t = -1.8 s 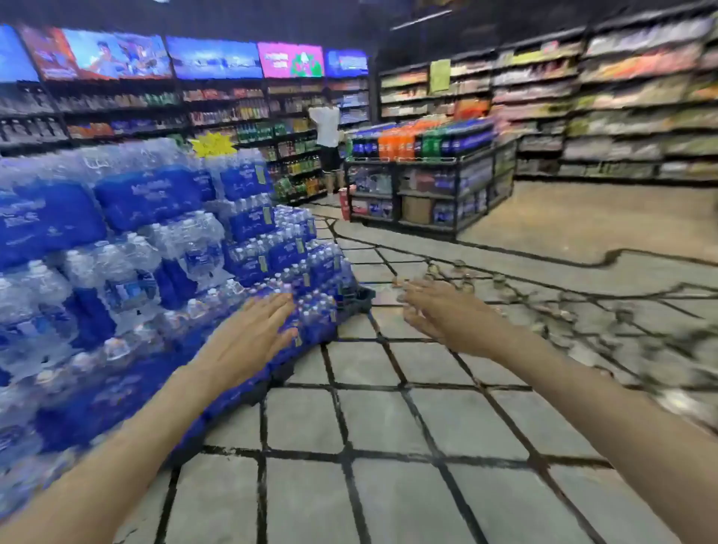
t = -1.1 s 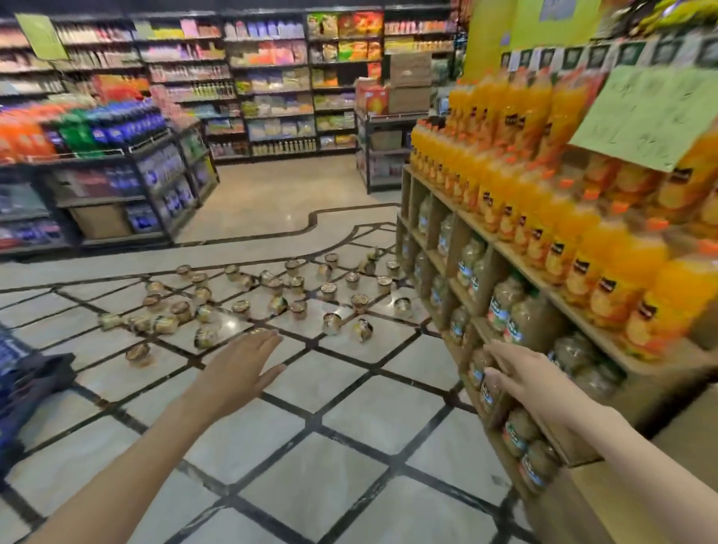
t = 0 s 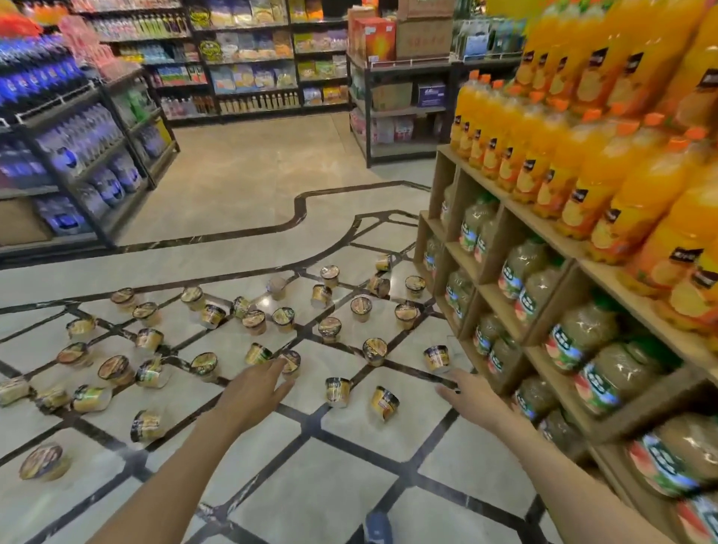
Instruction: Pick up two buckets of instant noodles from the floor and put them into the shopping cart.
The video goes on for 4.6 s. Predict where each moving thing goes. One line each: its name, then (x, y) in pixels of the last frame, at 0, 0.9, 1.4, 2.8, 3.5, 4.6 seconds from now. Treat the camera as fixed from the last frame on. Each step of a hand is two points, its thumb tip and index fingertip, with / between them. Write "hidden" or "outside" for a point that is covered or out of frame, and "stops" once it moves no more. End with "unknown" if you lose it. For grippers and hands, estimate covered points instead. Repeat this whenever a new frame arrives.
yellow noodle bucket with dark lid: (385, 403) (382, 399) (379, 397) outside hidden hidden
left hand: (293, 378)/(286, 363) (347, 393)/(329, 393) (343, 393)/(326, 389) unknown
right hand: (433, 385)/(440, 373) (372, 398)/(393, 410) (366, 397)/(387, 403) outside unknown

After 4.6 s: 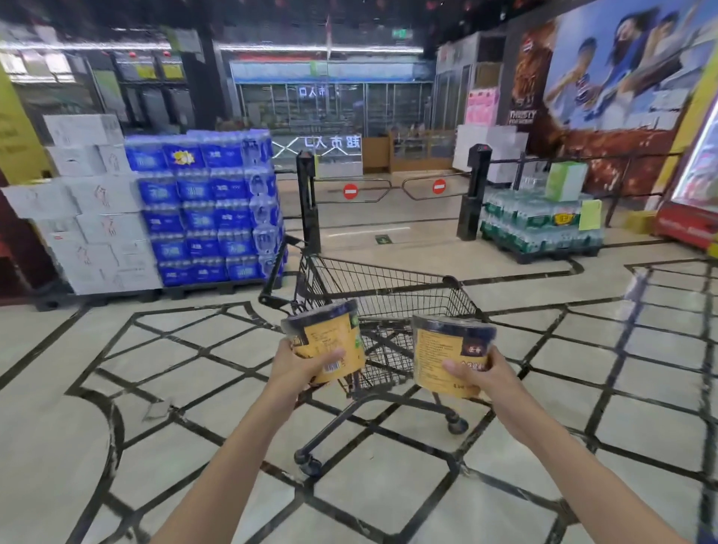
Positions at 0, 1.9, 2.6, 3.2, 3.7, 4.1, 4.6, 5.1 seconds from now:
yellow noodle bucket with green label: (325, 341) (357, 327) (356, 325) (362, 274) hidden hidden hidden hidden
yellow noodle bucket with dark lid: (451, 356) (384, 320) (382, 321) (379, 277) hidden hidden hidden hidden
left hand: (346, 351)/(315, 338) (367, 332)/(353, 332) (365, 331)/(349, 324) (375, 273)/(374, 264) (435, 253)/(442, 249) (571, 328)/(591, 332) unknown
right hand: (448, 373)/(454, 343) (380, 330)/(390, 323) (378, 332)/(389, 320) (397, 276)/(394, 266) (457, 266)/(460, 259) (593, 389)/(615, 387) unknown

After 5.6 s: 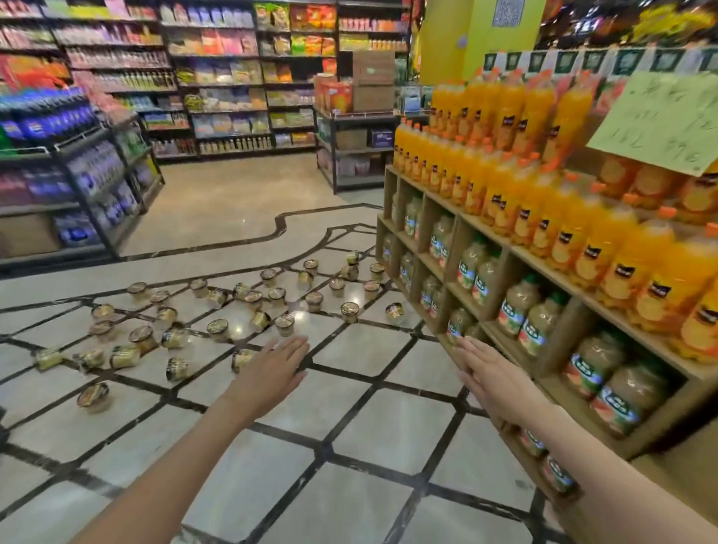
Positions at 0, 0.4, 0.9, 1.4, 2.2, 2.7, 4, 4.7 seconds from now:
yellow noodle bucket with dark lid: (350, 312) (350, 312) (350, 312) (350, 312) (351, 309) (352, 309) (240, 226) (310, 448)
yellow noodle bucket with dark lid: (395, 312) (395, 312) (395, 312) (395, 312) (395, 312) (396, 312) (268, 193) (211, 393)
left hand: (306, 365)/(306, 349) (331, 252)/(330, 237) (339, 210)/(340, 200) (347, 248)/(341, 242) (355, 313)/(345, 306) (359, 312)/(348, 310) (240, 222)/(240, 226) (305, 398)/(305, 482)
right hand: (458, 369)/(452, 342) (433, 255)/(430, 242) (411, 222)/(413, 217) (400, 250)/(404, 246) (389, 318)/(403, 312) (390, 319)/(402, 311) (273, 200)/(265, 199) (243, 389)/(216, 401)

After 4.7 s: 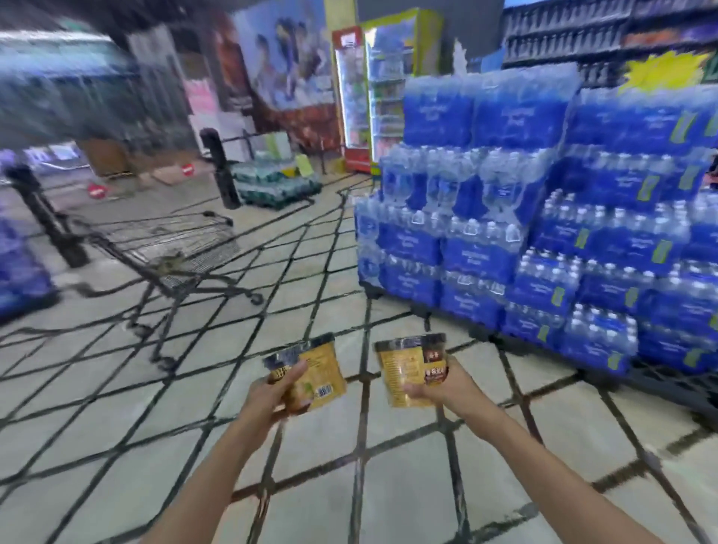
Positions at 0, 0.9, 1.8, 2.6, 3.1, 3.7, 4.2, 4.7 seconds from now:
yellow noodle bucket with dark lid: (306, 374) (169, 272) (148, 213) (158, 204) (177, 228) (189, 253) (188, 251) (177, 217)
yellow noodle bucket with dark lid: (412, 369) (237, 252) (200, 206) (182, 200) (196, 225) (207, 243) (203, 239) (191, 219)
left hand: (314, 367)/(308, 378) (167, 267)/(170, 280) (150, 208)/(147, 218) (162, 199)/(155, 210) (185, 229)/(176, 232) (193, 252)/(187, 257) (196, 249)/(182, 256) (179, 218)/(176, 213)
right hand: (403, 394)/(407, 373) (230, 256)/(234, 252) (194, 208)/(199, 209) (176, 200)/(187, 202) (191, 226)/(202, 227) (206, 249)/(211, 243) (201, 244)/(206, 236) (198, 220)/(193, 215)

